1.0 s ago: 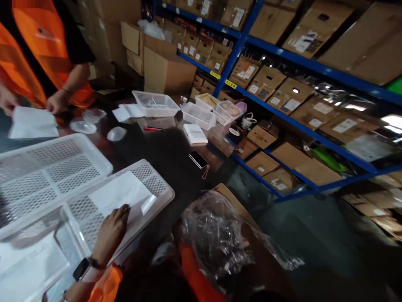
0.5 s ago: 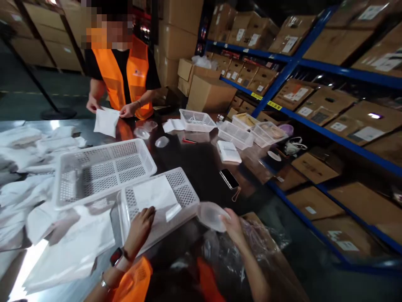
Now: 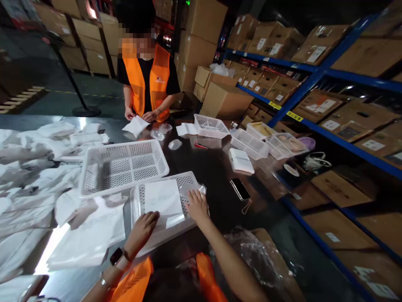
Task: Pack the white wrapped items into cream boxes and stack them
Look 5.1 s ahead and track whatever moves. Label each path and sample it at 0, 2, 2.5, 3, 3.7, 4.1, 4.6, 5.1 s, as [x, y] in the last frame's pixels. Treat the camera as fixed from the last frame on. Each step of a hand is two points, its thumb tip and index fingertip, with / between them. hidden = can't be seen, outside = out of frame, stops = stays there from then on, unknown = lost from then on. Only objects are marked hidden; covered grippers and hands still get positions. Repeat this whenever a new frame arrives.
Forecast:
white wrapping pouch: [163, 201] [169, 204] [168, 205] [173, 208] [184, 204] [184, 205] [184, 204] [180, 193]
left hand: [150, 221]/[159, 218] [154, 213]/[155, 215] [157, 224]/[149, 221] [147, 227]/[155, 217] [177, 216]/[187, 210] [176, 218]/[186, 216] [175, 217]/[184, 217] [172, 204]/[171, 206]
right hand: [186, 202]/[187, 191] [154, 231]/[154, 231] [192, 223]/[188, 224] unknown

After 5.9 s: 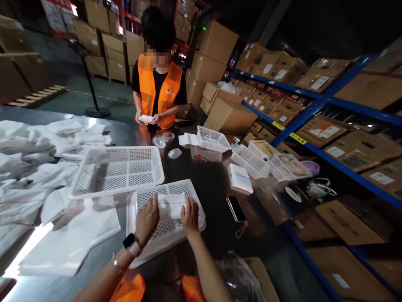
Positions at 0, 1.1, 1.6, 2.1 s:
white wrapping pouch: [171, 206] [91, 183] hidden hidden
white perforated plastic basket: [165, 220] [165, 220] [172, 223] [186, 212]
left hand: [157, 205]/[160, 198] [101, 193]/[107, 191] [108, 198]/[112, 189] [75, 225]/[53, 234]
right hand: [183, 204]/[184, 196] [179, 231]/[177, 211] [192, 248]/[186, 234] [148, 238]/[136, 229]

